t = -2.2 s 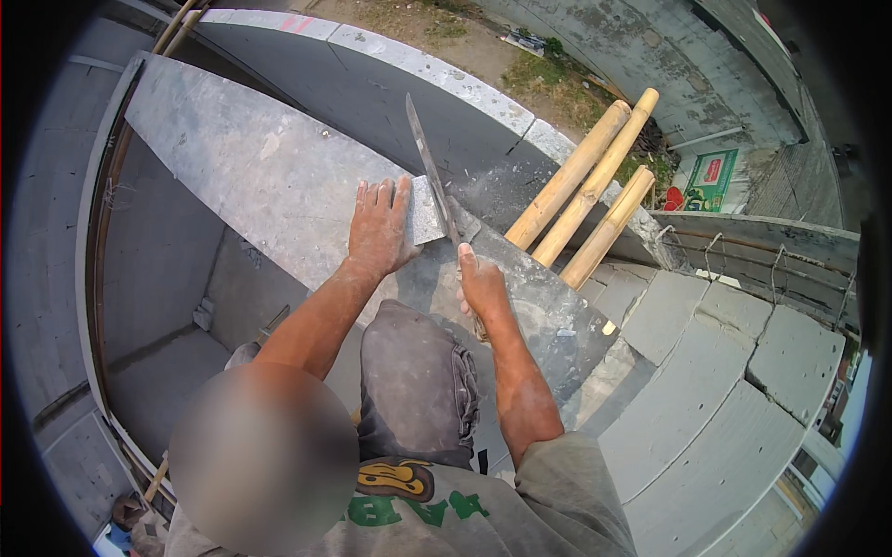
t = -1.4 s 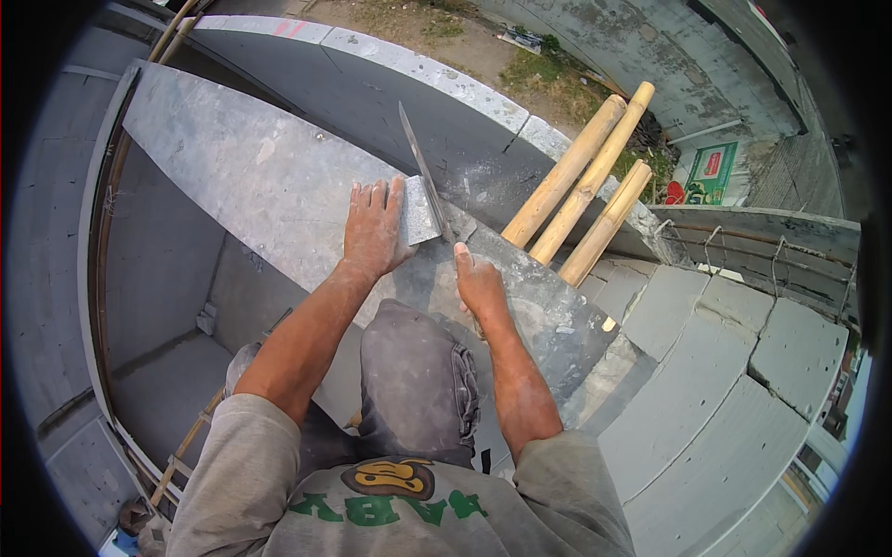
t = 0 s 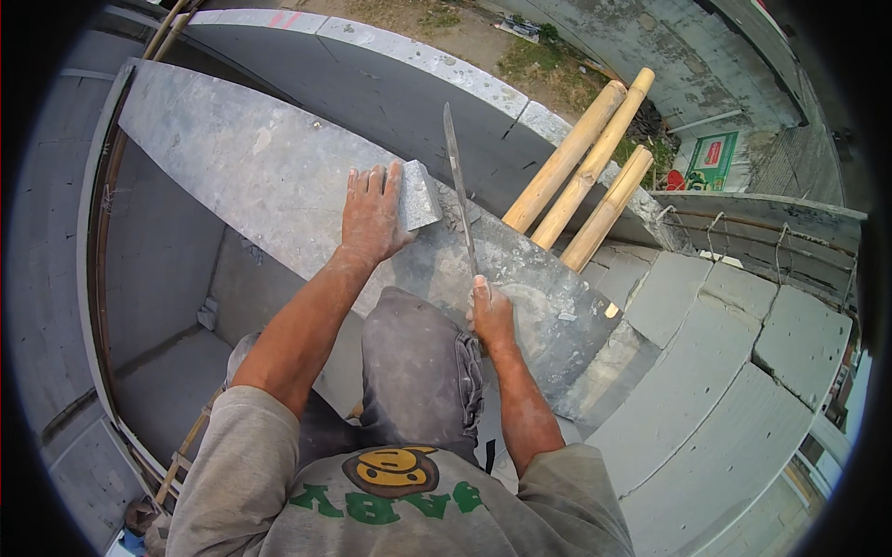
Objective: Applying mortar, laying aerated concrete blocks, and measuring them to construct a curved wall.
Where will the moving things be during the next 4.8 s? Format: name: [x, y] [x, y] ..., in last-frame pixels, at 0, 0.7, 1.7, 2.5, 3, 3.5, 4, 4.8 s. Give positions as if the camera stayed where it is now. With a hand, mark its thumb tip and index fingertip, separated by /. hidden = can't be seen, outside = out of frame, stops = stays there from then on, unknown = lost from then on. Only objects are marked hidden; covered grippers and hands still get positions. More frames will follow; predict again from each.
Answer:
small aerated concrete block: [415, 196] [391, 208] [400, 216] [402, 216] [382, 204] [210, 313] hidden outside
long-bladed machete: [461, 206] [512, 233] [441, 261] [448, 264] [517, 270] [291, 352] [183, 416] outside
left hand: [408, 230]/[394, 161] [388, 245]/[362, 175] [397, 251]/[381, 184] [399, 250]/[384, 183] [397, 203]/[348, 186] [155, 327]/[241, 302] unknown
right hand: [477, 280]/[470, 299] [522, 292]/[516, 312] [464, 311]/[466, 331] [472, 311]/[474, 327] [523, 323]/[512, 348] [401, 500]/[433, 476] [287, 546]/[366, 531] outside

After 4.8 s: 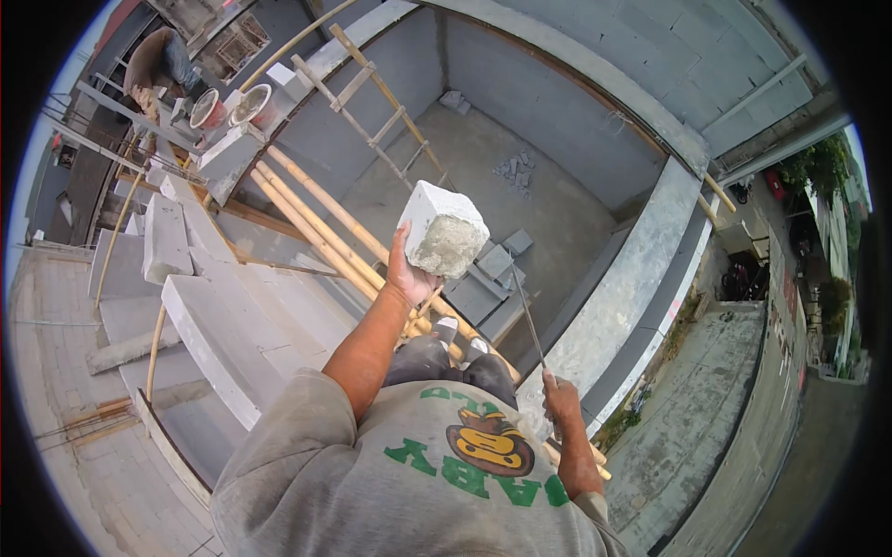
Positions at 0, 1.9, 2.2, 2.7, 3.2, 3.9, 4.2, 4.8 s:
small aerated concrete block: [443, 231] [332, 306] [346, 325] [271, 269] [243, 277] [212, 216] [209, 206] [200, 187]
long-bladed machete: [532, 334] [330, 271] [337, 282] [351, 227] [372, 200] [245, 146] [237, 140] [218, 146]
left hand: [405, 222]/[437, 219] [299, 321]/[313, 288] [323, 339]/[330, 310] [244, 284]/[266, 270] [228, 289]/[245, 279] [200, 220]/[215, 223] [198, 209]/[211, 213] [189, 190]/[202, 199]
right hand: [546, 371]/[544, 395] [428, 254]/[455, 260] [427, 260]/[456, 261] [391, 231]/[416, 248] [391, 201]/[422, 202] [255, 136]/[271, 130] [247, 130]/[262, 124] [229, 140]/[236, 130]

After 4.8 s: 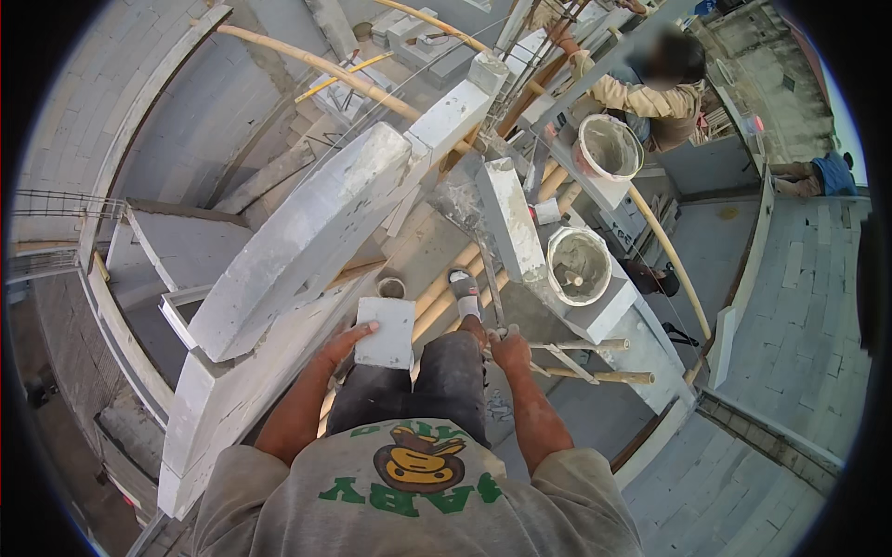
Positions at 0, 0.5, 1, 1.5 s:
small aerated concrete block: [385, 333] [414, 332] [439, 299] [406, 350]
long-bladed machete: [492, 290] [469, 207] [442, 151] hidden
left hand: [374, 326]/[374, 315] [415, 324]/[392, 325] [444, 299]/[400, 301] [409, 351]/[378, 365]
right hand: [489, 329]/[508, 332] [473, 247]/[487, 238] [441, 198]/[441, 166] [310, 268]/[255, 234]

